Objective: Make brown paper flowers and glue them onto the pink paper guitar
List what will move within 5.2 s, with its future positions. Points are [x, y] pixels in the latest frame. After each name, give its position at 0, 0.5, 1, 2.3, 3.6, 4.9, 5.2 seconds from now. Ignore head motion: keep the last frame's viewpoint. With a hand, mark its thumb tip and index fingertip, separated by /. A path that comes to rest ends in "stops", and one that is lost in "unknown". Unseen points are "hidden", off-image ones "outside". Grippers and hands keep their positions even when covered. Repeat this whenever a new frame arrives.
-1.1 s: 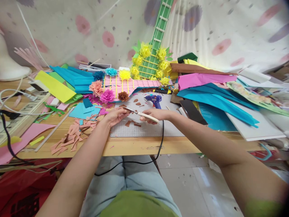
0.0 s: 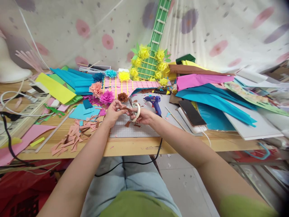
white-handled scissors: [135, 108] [137, 102] [135, 102] [139, 109] hidden [146, 114] [147, 107]
folded brown paper piece: [128, 110] [129, 109] [127, 109] [126, 103] [130, 106] [131, 109] [133, 110]
left hand: [128, 111]/[120, 106] [127, 106]/[123, 106] [128, 108]/[118, 106] [124, 103]/[122, 101] [130, 105]/[128, 103] [132, 111]/[130, 108] [133, 110]/[125, 106]
right hand: [129, 110]/[128, 111] [131, 108]/[135, 104] [128, 110]/[131, 106] [133, 110]/[136, 115] unknown

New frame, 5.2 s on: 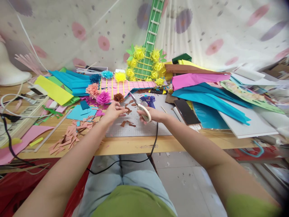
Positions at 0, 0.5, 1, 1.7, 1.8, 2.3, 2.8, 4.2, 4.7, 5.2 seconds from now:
white-handled scissors: [140, 107] [133, 108] [139, 103] [141, 103] [139, 103] [137, 114] [135, 116] [137, 115] stops
folded brown paper piece: [128, 110] [128, 110] [130, 111] [131, 110] [130, 110] [122, 105] [123, 108] [126, 112] stops
left hand: [128, 110]/[120, 106] [128, 112]/[120, 105] [128, 108]/[120, 108] [128, 108]/[121, 108] [127, 108]/[119, 108] [123, 107]/[115, 104] [126, 110]/[116, 106] [128, 114]/[119, 107] stops
right hand: [135, 112]/[140, 115] [128, 112]/[128, 111] [127, 108]/[136, 106] [129, 108]/[136, 106] [128, 108]/[135, 106] [132, 120]/[136, 117] [132, 123]/[138, 121] [135, 122]/[140, 119] [136, 125]/[142, 121] [136, 124]/[142, 122]

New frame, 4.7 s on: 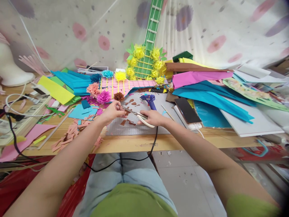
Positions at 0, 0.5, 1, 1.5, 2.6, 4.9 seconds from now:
white-handled scissors: [138, 115] [138, 115] [139, 107] [140, 103] [143, 113] hidden
folded brown paper piece: [126, 111] [127, 111] [129, 111] [129, 110] [128, 110] [134, 101]
left hand: [129, 113]/[120, 106] [129, 112]/[121, 105] [130, 112]/[121, 105] [128, 111]/[121, 105] [130, 113]/[120, 103] [139, 103]/[132, 102]
right hand: [136, 123]/[142, 119] [136, 123]/[142, 120] [132, 109]/[132, 111] [129, 109]/[134, 109] [142, 121]/[147, 116] unknown

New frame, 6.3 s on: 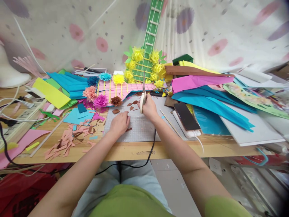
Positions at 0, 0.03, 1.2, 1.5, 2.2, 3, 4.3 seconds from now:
white-handled scissors: [144, 95] [144, 95] [134, 105] [135, 104] [135, 103] [160, 109] [160, 112]
left hand: [130, 117]/[130, 114] [130, 117]/[130, 114] [129, 128]/[130, 120] [111, 121]/[115, 121] [130, 111]/[126, 108] [128, 110]/[129, 110] [129, 110]/[126, 109]
right hand: [139, 104]/[141, 99] [140, 104]/[141, 99] [133, 110]/[136, 107] unknown

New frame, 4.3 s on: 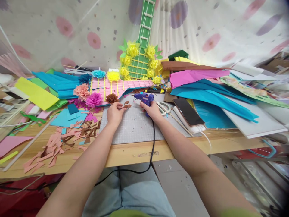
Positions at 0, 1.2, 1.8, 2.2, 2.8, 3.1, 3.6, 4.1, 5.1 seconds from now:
blue hot glue gun: [146, 99] [145, 99] [142, 105] [142, 105] [142, 105] [142, 104] [146, 99] stops
brown paper petal: [125, 107] [124, 106] [125, 109] [125, 109] [126, 109] [126, 109] [125, 108] [115, 102] [106, 103]
left hand: [126, 109]/[123, 107] [124, 106]/[122, 106] [124, 106]/[123, 108] [124, 106]/[123, 108] [124, 107]/[124, 108] [125, 107]/[124, 108] [124, 108]/[123, 107] [114, 102]/[112, 102] [105, 101]/[100, 103]
right hand: [140, 102]/[141, 104] [140, 102]/[140, 104] [137, 110]/[143, 114] [138, 110]/[143, 113] [138, 109]/[144, 113] [138, 108]/[144, 113] [141, 102]/[144, 105] [146, 97]/[155, 91] [104, 100]/[107, 101]

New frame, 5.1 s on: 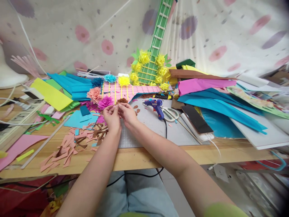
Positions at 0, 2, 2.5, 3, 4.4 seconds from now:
brown paper petal: [118, 107] [124, 106] hidden hidden hidden
left hand: [117, 105]/[112, 106] [124, 103]/[126, 88] [123, 103]/[125, 88] [123, 102]/[125, 90] [124, 105]/[127, 93]
right hand: [117, 104]/[120, 105] [122, 108]/[124, 106] unknown

